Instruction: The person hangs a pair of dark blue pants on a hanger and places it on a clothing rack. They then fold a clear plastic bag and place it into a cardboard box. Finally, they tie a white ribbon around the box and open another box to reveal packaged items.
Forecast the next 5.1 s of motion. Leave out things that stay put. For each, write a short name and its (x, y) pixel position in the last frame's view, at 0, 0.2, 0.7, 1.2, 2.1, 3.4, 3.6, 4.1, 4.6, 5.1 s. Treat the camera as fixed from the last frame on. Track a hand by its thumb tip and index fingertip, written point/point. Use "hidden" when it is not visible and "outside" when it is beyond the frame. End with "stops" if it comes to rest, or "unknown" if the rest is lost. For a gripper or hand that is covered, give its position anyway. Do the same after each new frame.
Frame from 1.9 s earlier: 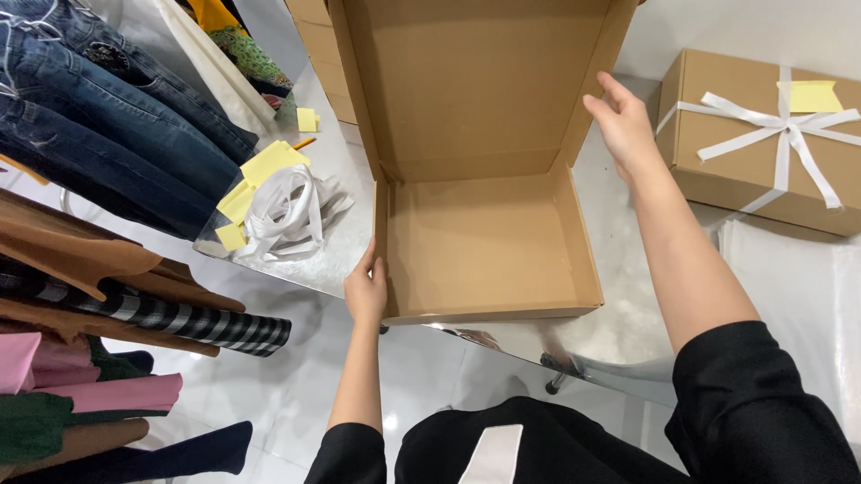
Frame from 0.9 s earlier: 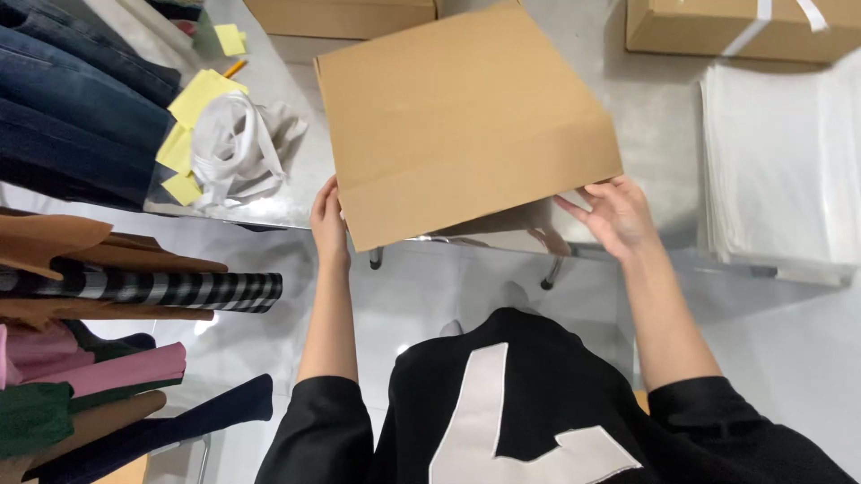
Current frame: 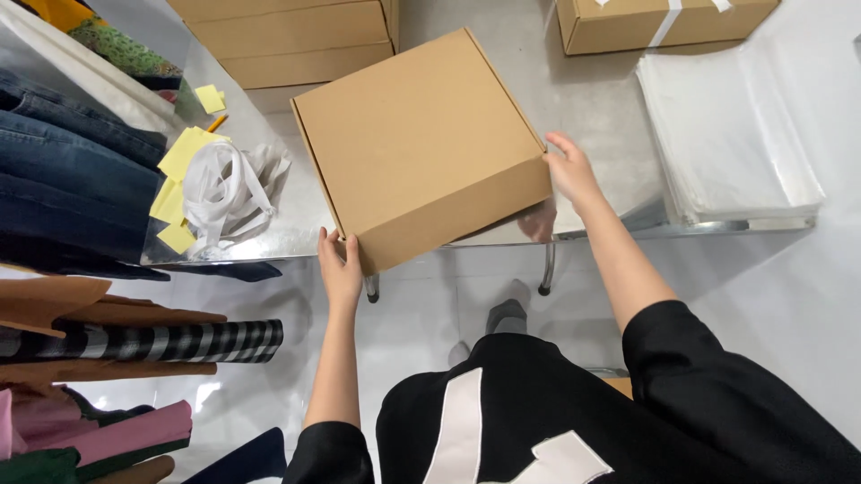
plain cardboard box: (424, 148) (424, 151) (474, 108) (460, 77) (470, 92) outside outside outside outside outside
left hand: (352, 237)/(339, 231) (341, 235)/(337, 231) (237, 166)/(281, 134) (244, 119)/(276, 88) (289, 121)/(274, 78) outside outside outside outside outside
right hand: (544, 157)/(546, 134) (532, 160)/(539, 150) (684, 61)/(635, 44) (722, 39)/(683, 23) (657, 47)/outside outside outside outside outside outside

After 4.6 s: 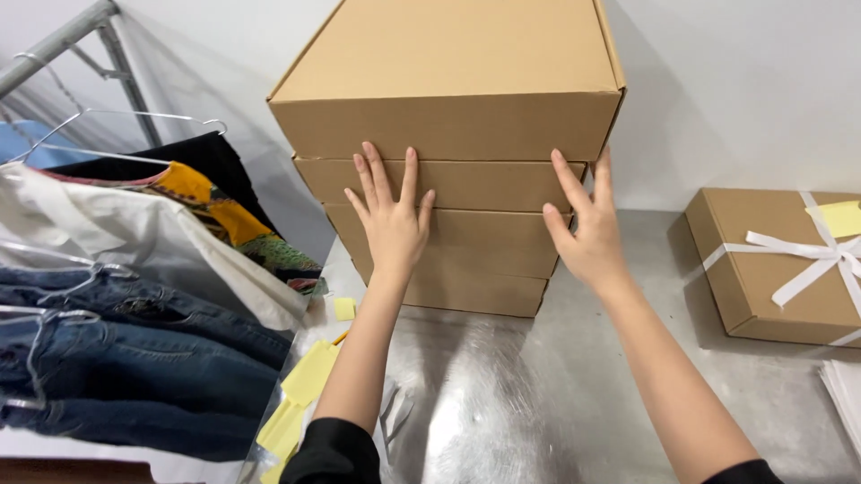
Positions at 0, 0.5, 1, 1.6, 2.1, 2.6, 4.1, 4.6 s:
plain cardboard box: (451, 74) (437, 98) hidden hidden hidden hidden hidden hidden
cardboard gift box: (783, 265) (783, 265) (783, 265) (783, 265) (812, 271) (755, 266) (659, 377) (659, 385)
yellow sticky note: (839, 218) (839, 218) (839, 218) (839, 218) (839, 218) (839, 218) (662, 316) (644, 398)
left hand: (432, 191)/(413, 151) (448, 222)/(405, 193) (557, 368)/(536, 327) (746, 343)/(730, 335) (726, 296)/(711, 300) (671, 312)/(662, 316) (587, 465)/(572, 454) (635, 387)/(632, 379)
right hand: (549, 205)/(554, 152) (548, 281)/(554, 224) (665, 399)/(677, 359) outside outside outside (690, 300)/(692, 297) (655, 379)/(662, 383)

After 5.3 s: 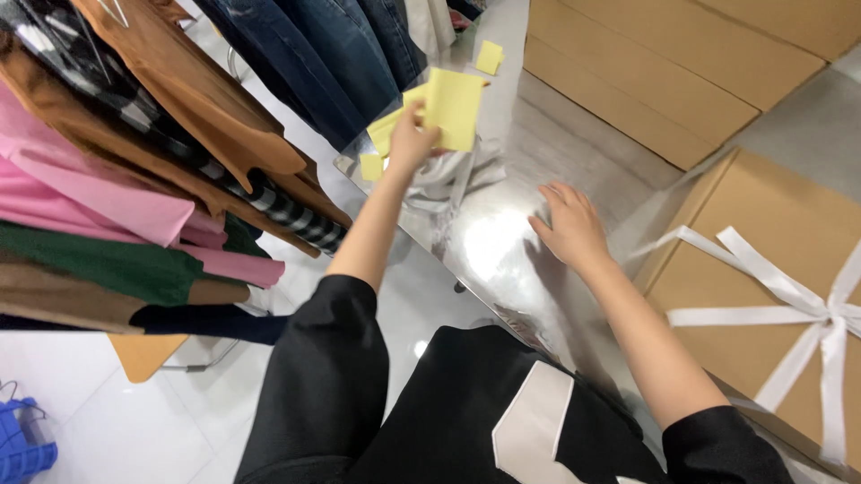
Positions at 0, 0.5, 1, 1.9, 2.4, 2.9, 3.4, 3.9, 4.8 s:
yellow sticky note: (453, 109) (433, 87) stops
white ribbon: (829, 316) (829, 316) (829, 316) (829, 316) (829, 316) (800, 292) (805, 303) (790, 296) (751, 345)
left hand: (436, 129)/(422, 101) (414, 98)/(406, 75) (414, 98)/(411, 81) (405, 105)/(401, 84) (600, 133)/(608, 121) (774, 312)/(775, 294) (741, 339)/(725, 338) (566, 352)/(556, 352) (525, 411)/(521, 402)
right hand: (532, 219)/(542, 189) (538, 195)/(555, 163) (533, 191)/(552, 165) (535, 192)/(552, 168) (641, 206)/(651, 186) (806, 327)/(825, 331) (812, 331)/(818, 334) (818, 334)/(824, 337) outside

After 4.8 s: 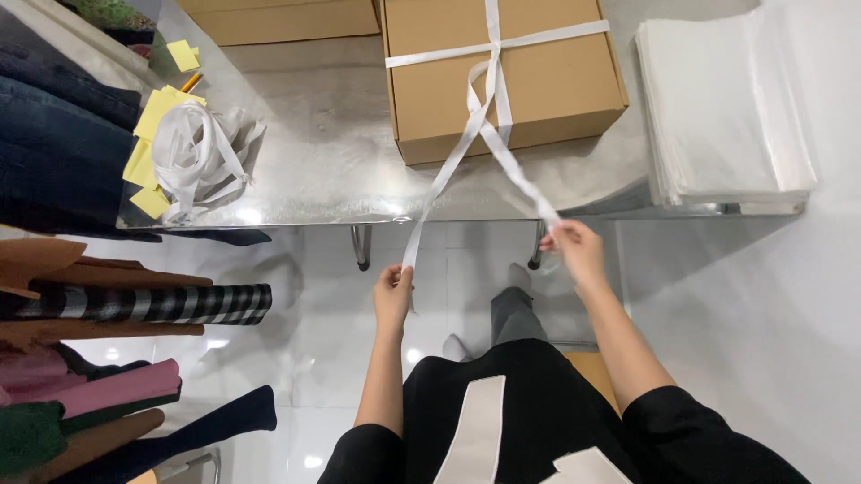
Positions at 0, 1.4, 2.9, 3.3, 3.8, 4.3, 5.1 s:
white ribbon: (484, 101) (501, 61) (486, 60) (485, 76) (494, 72) (493, 45) (473, 57)
left hand: (410, 270)/(408, 269) (495, 88)/(492, 77) (387, 179)/(423, 198) (309, 201)/(329, 185) (374, 191)/(390, 183) (468, 97)/(460, 117) (479, 104)/(464, 79)
right hand: (551, 230)/(550, 225) (542, 89)/(533, 86) (381, 164)/(376, 179) (425, 241)/(416, 237) (491, 163)/(482, 157) (526, 41)/(516, 37) (478, 51)/(468, 45)

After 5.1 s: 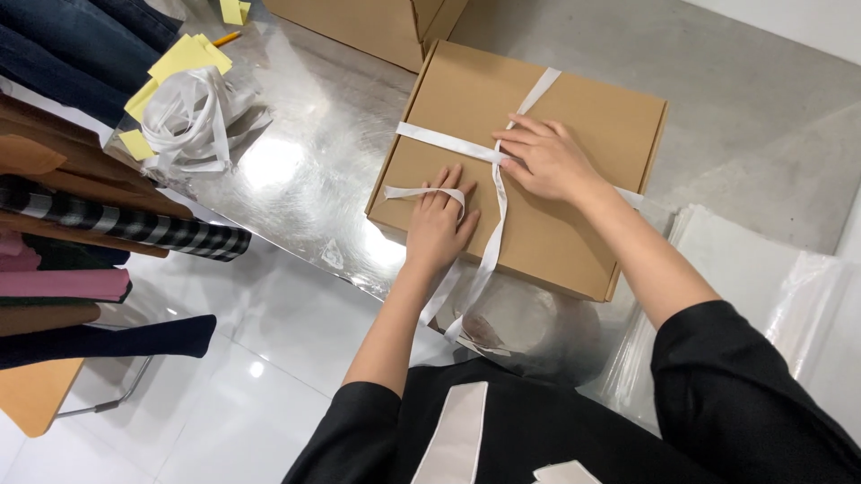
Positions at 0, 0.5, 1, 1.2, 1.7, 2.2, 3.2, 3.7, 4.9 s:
cardboard gift box: (518, 168) (518, 168) (518, 168) (518, 168) (515, 178) (508, 191) (496, 241) (420, 282) (563, 255)
white ribbon: (498, 161) (553, 161) (544, 170) (527, 171) (518, 172) (512, 173) (509, 206) (427, 212) (428, 210)
left hand: (478, 214)/(475, 182) (482, 212)/(479, 182) (488, 218)/(484, 186) (485, 217)/(483, 186) (395, 195)/(381, 188) (377, 194)/(377, 191) (417, 187)/(415, 166) (439, 204)/(434, 198) (459, 228)/(443, 198)
right hand: (501, 164)/(498, 148) (793, 96)/outside (587, 176)/(592, 143) (648, 166)/(685, 144) (619, 306)/(614, 296) (556, 299)/(525, 288) (552, 290)/(546, 286) (541, 294)/(523, 299) (734, 277)/(714, 234)

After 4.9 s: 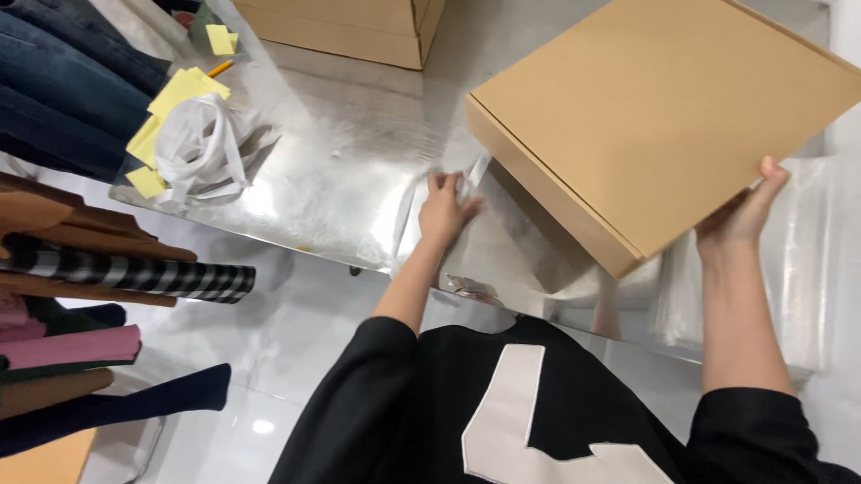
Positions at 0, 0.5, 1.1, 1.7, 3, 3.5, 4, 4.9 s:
cardboard gift box: (659, 121) (586, 141) (450, 244) outside stops
white ribbon: (451, 188) (365, 274) (434, 271) (330, 376) outside outside outside outside
left hand: (484, 198)/(461, 175) (291, 318)/(283, 324) (439, 279)/(411, 284) (275, 383)/(259, 378) outside outside/(97, 444) outside outside
right hand: (766, 160)/(732, 136) (644, 128)/(618, 136) (561, 163)/(538, 160) (492, 228)/(490, 225) outside outside outside outside

